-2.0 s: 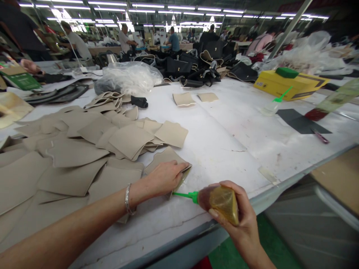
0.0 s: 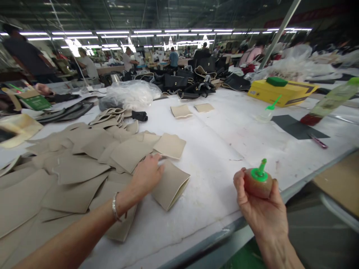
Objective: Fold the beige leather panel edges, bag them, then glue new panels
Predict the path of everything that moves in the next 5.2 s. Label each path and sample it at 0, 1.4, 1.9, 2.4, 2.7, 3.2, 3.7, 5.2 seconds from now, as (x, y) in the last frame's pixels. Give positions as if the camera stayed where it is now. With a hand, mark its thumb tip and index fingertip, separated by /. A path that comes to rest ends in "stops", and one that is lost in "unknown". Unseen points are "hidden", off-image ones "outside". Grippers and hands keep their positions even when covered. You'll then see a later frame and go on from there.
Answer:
amber glue bottle with green nozzle: (258, 182) (242, 169) (250, 167) (256, 166) (253, 164) (253, 181) (252, 193) (234, 195)
beige leather panel: (169, 184) (170, 120) (183, 109) stops
beige leather panel: (170, 146) (170, 146) (170, 146) (176, 149) (166, 150) (170, 163) (177, 185) (176, 180)
left hand: (163, 165)/(163, 160) (164, 115)/(161, 115) (185, 106)/(184, 108) (191, 145)/(186, 135) (170, 159)/(174, 157) (172, 179)/(173, 172) (178, 204)/(181, 194) (182, 184)/(187, 187)
right hand: (275, 178)/(249, 170) (249, 164)/(234, 157) unknown

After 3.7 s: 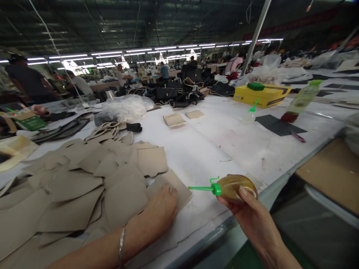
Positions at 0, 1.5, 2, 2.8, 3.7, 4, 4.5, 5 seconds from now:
amber glue bottle with green nozzle: (234, 188) (219, 192) (218, 196) (220, 196) (215, 212) (212, 218) (214, 216) (219, 200)
beige leather panel: (171, 191) (170, 186) stops
left hand: (172, 209)/(175, 199) (175, 189)/(180, 191) (177, 189)/(182, 190) (178, 189)/(183, 190) (178, 189)/(185, 184) stops
right hand: (238, 186)/(232, 176) (211, 198)/(220, 178) (211, 198)/(219, 179) (214, 199)/(223, 181) (209, 214)/(218, 195) (206, 219)/(216, 199) (208, 220)/(217, 199) (213, 205)/(222, 186)

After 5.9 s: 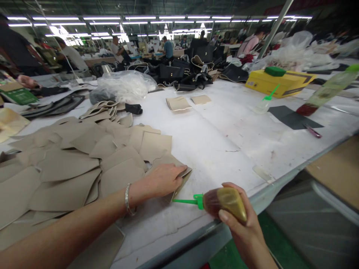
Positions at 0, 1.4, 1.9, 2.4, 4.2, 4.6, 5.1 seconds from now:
amber glue bottle with green nozzle: (224, 204) hidden hidden hidden (255, 191) (240, 188) (240, 188)
beige leather panel: (171, 171) (183, 103) (187, 113) stops
beige leather panel: (156, 147) hidden (162, 153) (175, 169) (177, 173) stops
left hand: (179, 178)/(188, 170) (184, 99)/(183, 101) (180, 144)/(178, 138) (185, 192)/(196, 193) (191, 175)/(200, 172) (190, 175)/(201, 172) (192, 179)/(200, 172)

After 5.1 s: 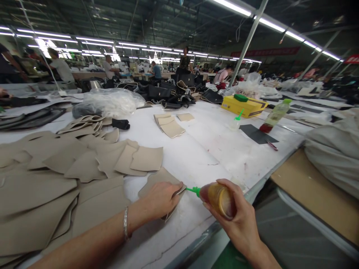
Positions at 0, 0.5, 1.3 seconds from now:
amber glue bottle with green nozzle: (218, 199) (218, 200) (215, 207)
right hand: (207, 200)/(218, 182) (210, 200)/(219, 184) (207, 213)/(216, 194)

